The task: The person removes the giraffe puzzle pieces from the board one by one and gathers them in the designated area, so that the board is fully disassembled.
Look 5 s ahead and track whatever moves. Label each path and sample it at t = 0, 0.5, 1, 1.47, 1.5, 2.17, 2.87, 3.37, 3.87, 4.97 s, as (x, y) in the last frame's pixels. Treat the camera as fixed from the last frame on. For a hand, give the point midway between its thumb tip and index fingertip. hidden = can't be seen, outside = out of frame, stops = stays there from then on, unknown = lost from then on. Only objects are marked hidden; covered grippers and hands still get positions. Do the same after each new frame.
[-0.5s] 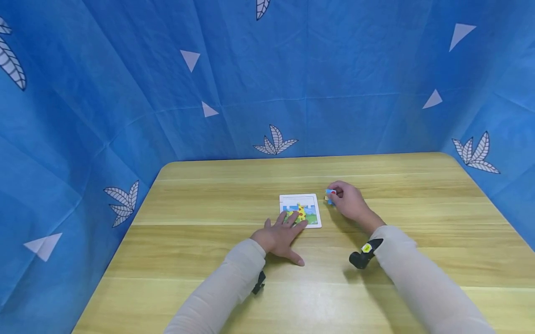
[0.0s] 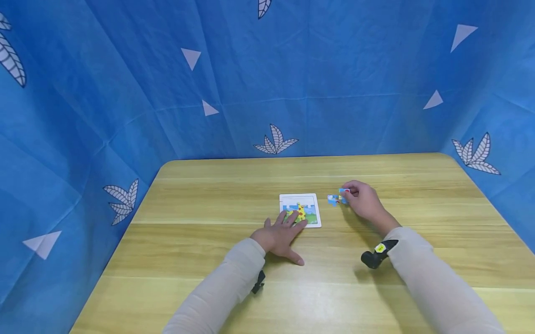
blue puzzle piece with red sun: (344, 194) (354, 197) (364, 200) stops
right hand: (343, 190) (352, 192) (364, 193) (366, 194) (366, 194) (365, 194) (364, 194) (363, 193) (364, 191) (323, 190)

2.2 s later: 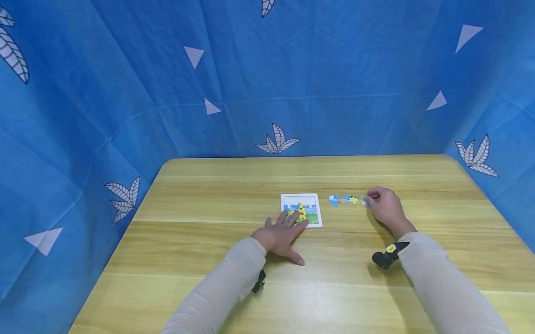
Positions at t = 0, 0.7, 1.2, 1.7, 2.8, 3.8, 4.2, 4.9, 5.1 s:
right hand: (367, 195) (365, 194) (365, 194) (366, 192) (324, 190) (294, 203) stops

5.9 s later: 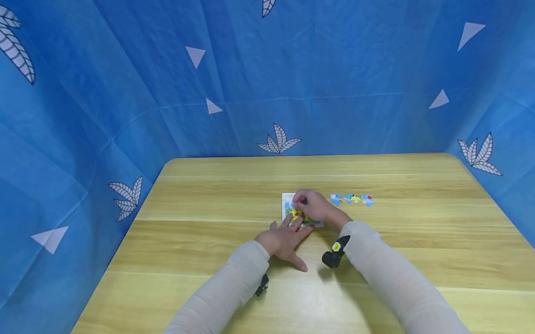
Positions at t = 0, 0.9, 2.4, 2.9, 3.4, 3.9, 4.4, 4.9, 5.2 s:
blue puzzle piece with yellow corner: (290, 208) (289, 207) (332, 203) (338, 211) (338, 212) (337, 211) (337, 211) (337, 213) hidden
right hand: (295, 204) (294, 205) (335, 202) (342, 209) (341, 207) (341, 207) (340, 205) (331, 201) (322, 200)

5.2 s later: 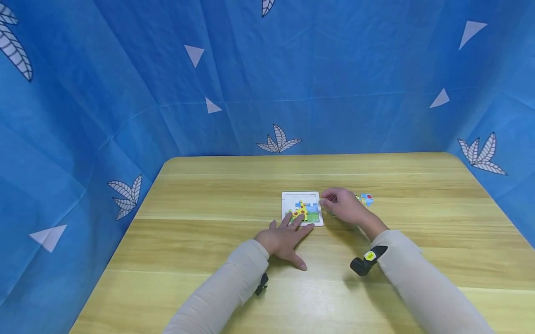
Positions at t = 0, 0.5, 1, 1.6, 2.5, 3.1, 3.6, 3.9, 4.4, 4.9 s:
giraffe neck puzzle piece: (302, 206) (302, 206) (301, 208) (301, 207) (301, 207) (300, 205) (302, 204) (303, 202) (318, 198) (333, 199)
right hand: (321, 199) (305, 198) (301, 199) (302, 201) (301, 200) (301, 200) (303, 197) (305, 195) (319, 190) (335, 191)

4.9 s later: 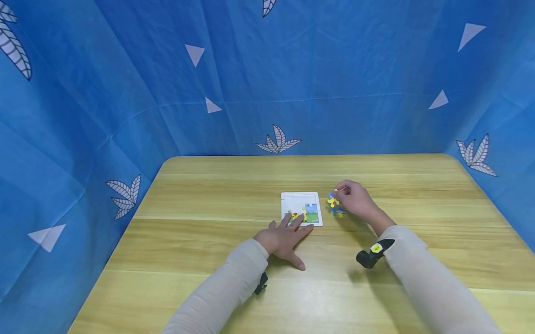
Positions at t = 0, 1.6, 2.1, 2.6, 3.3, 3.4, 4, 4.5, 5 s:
giraffe neck puzzle piece: (333, 199) (353, 212) stops
right hand: (334, 192) (355, 206) (353, 206) (353, 206) (352, 204) (352, 204) (349, 200) (336, 198) (327, 198)

